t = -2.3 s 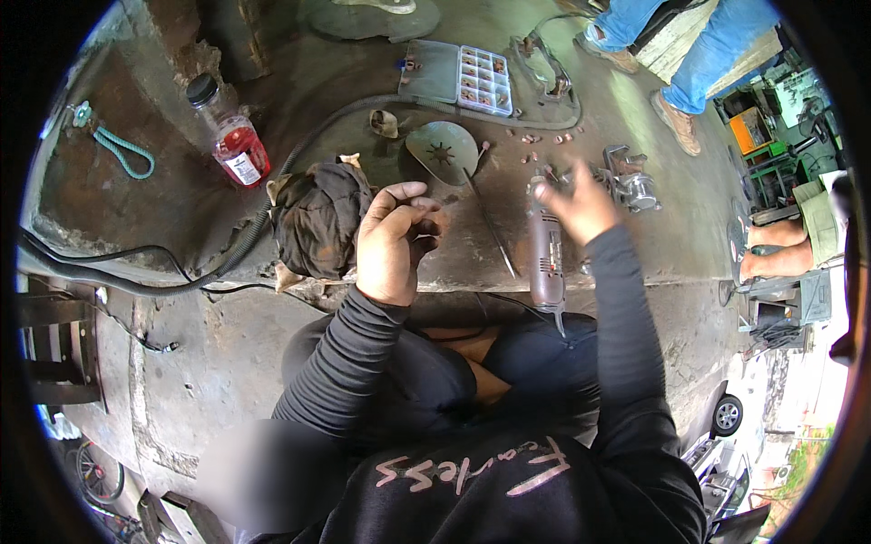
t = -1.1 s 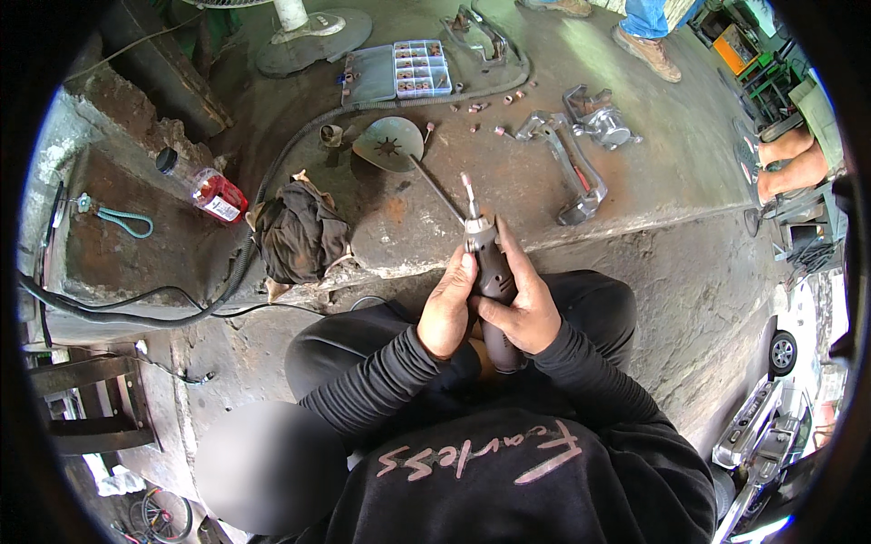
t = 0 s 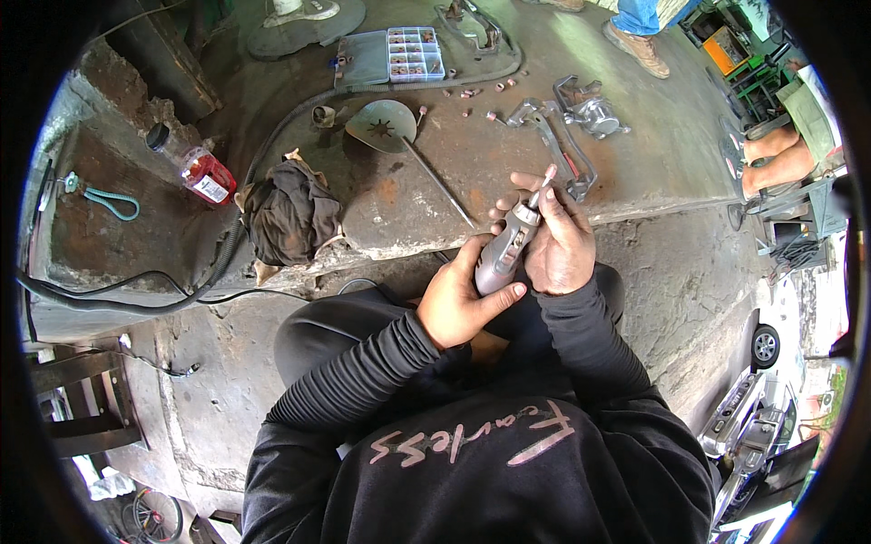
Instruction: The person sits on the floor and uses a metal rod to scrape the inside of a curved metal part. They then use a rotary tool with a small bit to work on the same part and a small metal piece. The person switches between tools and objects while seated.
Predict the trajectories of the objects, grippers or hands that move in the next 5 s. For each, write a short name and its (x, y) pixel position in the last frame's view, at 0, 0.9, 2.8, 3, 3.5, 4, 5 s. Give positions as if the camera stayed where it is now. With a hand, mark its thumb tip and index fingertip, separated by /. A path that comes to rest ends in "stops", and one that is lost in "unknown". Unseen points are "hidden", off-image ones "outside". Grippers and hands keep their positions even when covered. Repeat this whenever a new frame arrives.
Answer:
grey rotary tool with sanding bit: (501, 256) (507, 270) (506, 324) (507, 320) stops
left hand: (522, 290)/(502, 244) (518, 312)/(519, 263) (509, 369)/(533, 321) (510, 363)/(533, 312) (508, 360)/(532, 307) (507, 360)/(533, 303) (509, 363)/(532, 310)
right hand: (547, 190)/(519, 183) (555, 212)/(545, 214) (599, 310)/(599, 267) (597, 308)/(588, 260) (605, 281)/(596, 250) (621, 269)/(609, 238) (593, 294)/(600, 268)

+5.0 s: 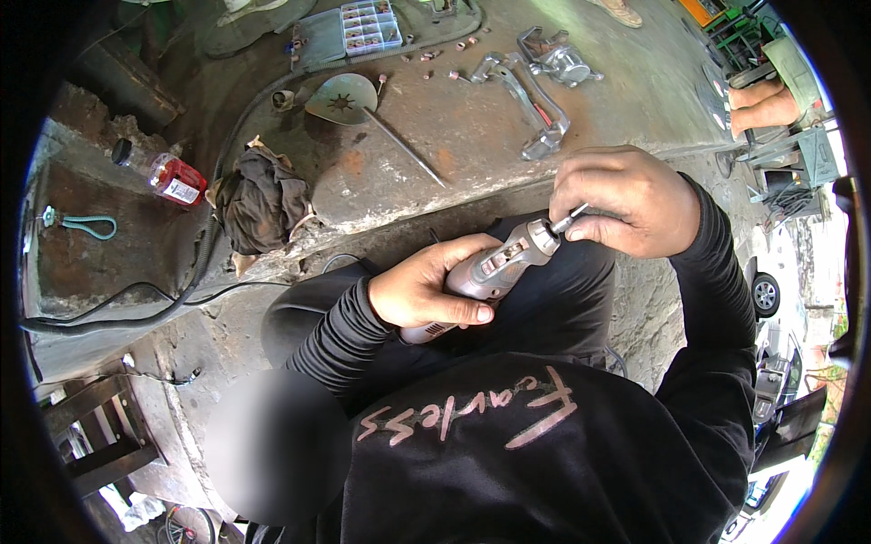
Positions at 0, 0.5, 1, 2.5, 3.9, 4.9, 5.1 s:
grey rotary tool with sanding bit: (487, 273) (490, 271) (489, 251) (455, 259) (455, 260) (454, 269) (451, 270)
long metal rod: (404, 147) (404, 147) (404, 147) (404, 147) (404, 147) (340, 43) (325, 83)
left hand: (492, 324)/(512, 265) (493, 311)/(504, 249) (488, 287)/(486, 223) (461, 220)/(461, 222) (457, 221)/(471, 225) stops
right hand: (572, 240)/(577, 212) (559, 238)/(580, 217) (562, 222)/(562, 196) (422, 71)/(419, 66) (484, 56)/(480, 47) (356, 59)/(348, 45) (368, 46)/(363, 39)

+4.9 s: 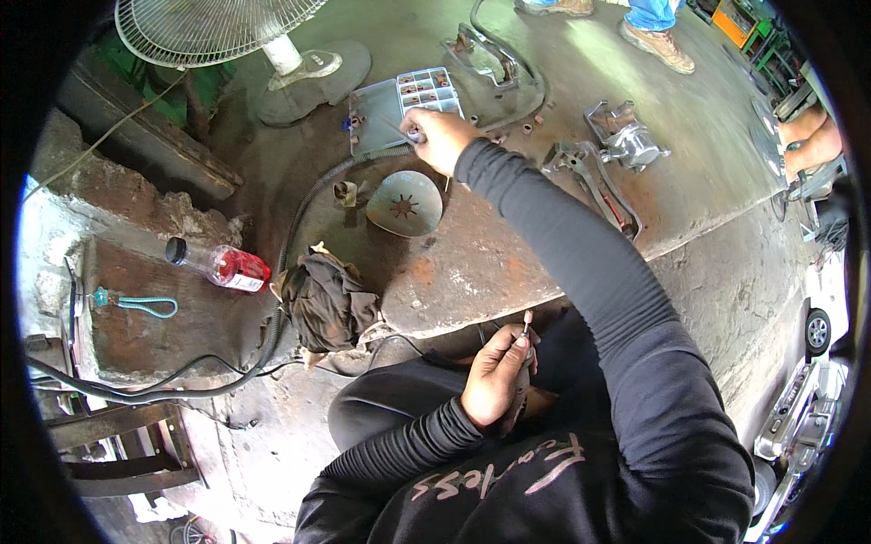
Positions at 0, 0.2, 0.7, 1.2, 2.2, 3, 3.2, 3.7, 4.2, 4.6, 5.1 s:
grey rotary tool with sanding bit: (519, 386) (516, 388) (505, 380) (504, 376) (523, 406) (525, 407) (526, 409) (529, 403) (534, 401) (527, 401) hidden
long metal rod: (400, 132) (386, 176) stops
red-handled screwdriver: (611, 207) (611, 207) (611, 207) (611, 207) (616, 320) (597, 320) (595, 324) (588, 330) (574, 331) (581, 340) (686, 472)
left hand: (523, 339)/(536, 344) (522, 338)/(534, 342) (500, 327)/(517, 333) (505, 317)/(521, 327) (535, 368)/(551, 328) (540, 375)/(554, 336) (541, 376)/(557, 337) (543, 374)/(557, 339) (544, 371)/(560, 336) (544, 371)/(560, 333) (597, 464)/(639, 448)
right hand: (418, 147)/(409, 131) (431, 135)/(425, 126) (640, 212)/(633, 196) (634, 220)/(627, 203) (634, 273)/(611, 228) (615, 283)/(594, 237) (604, 291)/(596, 237) (608, 292)/(606, 222) (607, 291)/(593, 224) (619, 293)/(604, 230) (716, 457)/(709, 447)

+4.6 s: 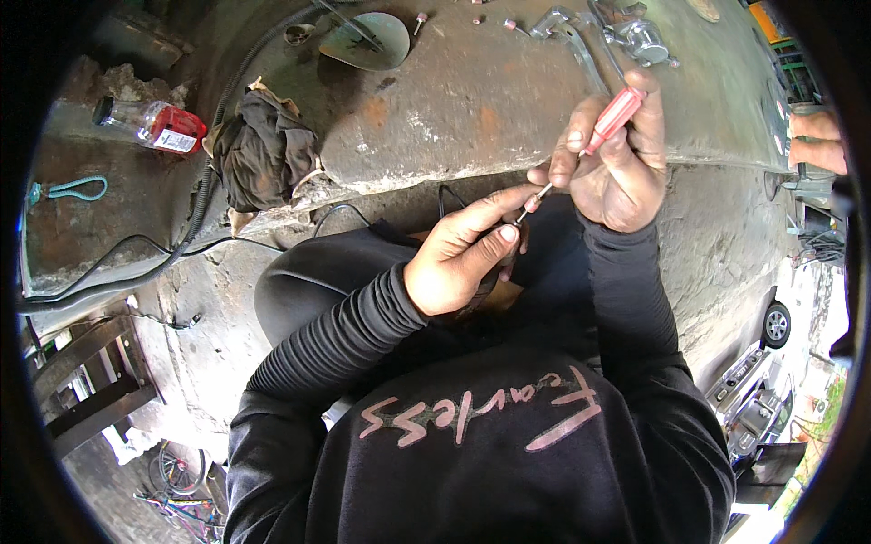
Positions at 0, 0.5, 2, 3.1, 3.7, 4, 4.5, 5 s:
grey rotary tool with sanding bit: (490, 276) hidden hidden hidden hidden hidden (553, 285) (548, 264)
red-handled screwdriver: (596, 139) (706, 411) (650, 378) (656, 363) (650, 352) (653, 349) (645, 301) hidden
left hand: (516, 238)/(539, 194) (572, 375)/(625, 364) (580, 365)/(616, 357) (583, 344)/(617, 330) (582, 339)/(615, 323) (584, 335)/(619, 321) (572, 293)/(573, 292) (562, 270)/(557, 277)
right hand: (630, 135)/(614, 60) (714, 397)/(712, 381) (653, 376)/(651, 363) (664, 347)/(655, 332) (660, 338)/(660, 322) (662, 337)/(663, 318) (610, 287)/(610, 261) (646, 231)/(643, 224)

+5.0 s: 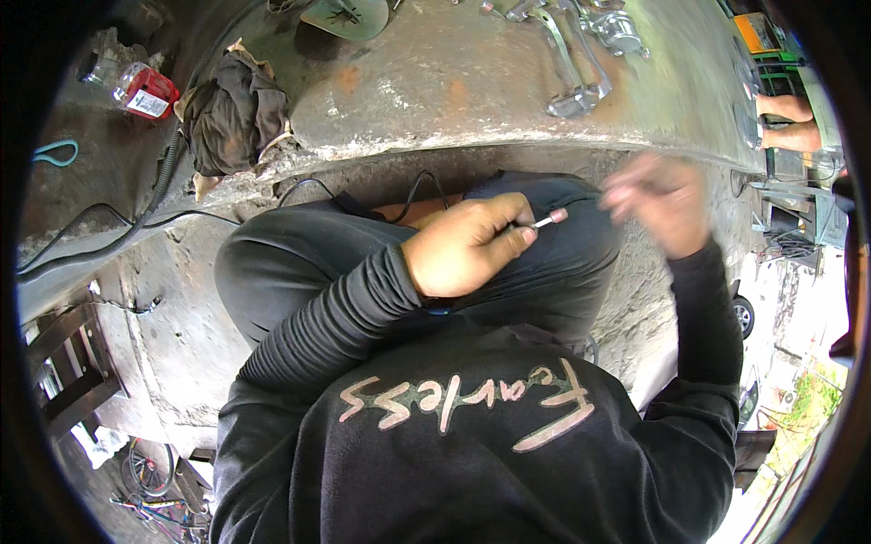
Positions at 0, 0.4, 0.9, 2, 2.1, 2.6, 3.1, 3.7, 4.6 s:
grey rotary tool with sanding bit: (514, 228) (515, 230) (524, 241) (527, 237) (526, 235) (527, 235) (528, 238) (535, 232) (533, 259)
left hand: (529, 234)/(524, 242) (532, 235)/(523, 242) (546, 251)/(536, 246) (539, 248)/(530, 237) (539, 248)/(529, 236) (541, 246)/(531, 240) (539, 247)/(530, 239) (537, 244)/(530, 233) (538, 270)/(543, 255)
right hand: (614, 195)/(611, 188) (557, 235)/(553, 222) (572, 242)/(579, 233) (577, 231)/(578, 220) (578, 229)/(579, 220) (569, 236)/(571, 224) (577, 230)/(578, 223) (575, 233)/(566, 200) (575, 264)/(576, 251)

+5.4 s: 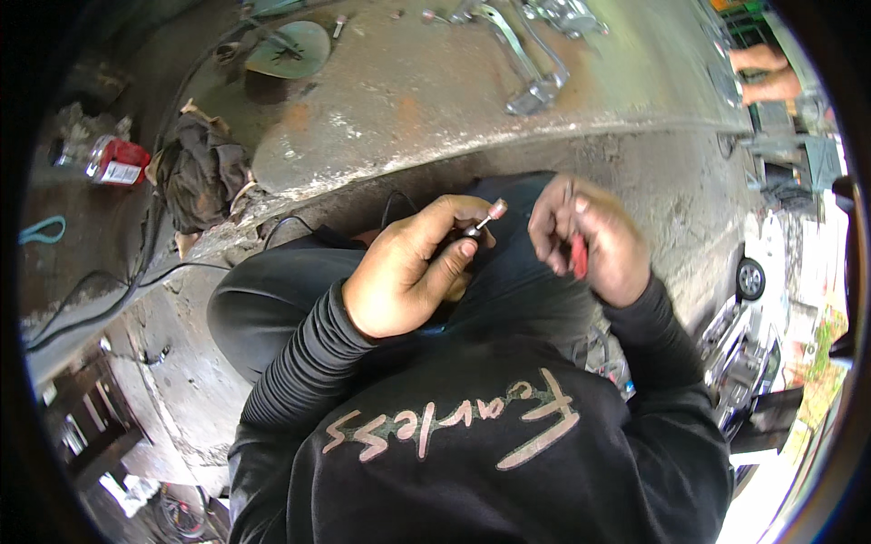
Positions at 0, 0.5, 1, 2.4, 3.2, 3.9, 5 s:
grey rotary tool with sanding bit: (452, 248) (394, 267) (396, 272) (407, 282) (414, 270) (417, 276) (422, 252)
red-handled screwdriver: (577, 245) (434, 196) (400, 174) (401, 180) (430, 221) (409, 195) (418, 200)
left hand: (468, 246)/(487, 216) (395, 168)/(402, 137) (382, 166)/(392, 137) (386, 183)/(388, 148) (394, 189)/(404, 164) (394, 192)/(401, 170) (406, 207)/(409, 178)
right hand: (578, 191)/(536, 223) (415, 175)/(416, 149) (389, 171)/(394, 165) (399, 182)/(402, 175) (418, 192)/(415, 187) (409, 193)/(410, 187) (423, 201)/(424, 192)

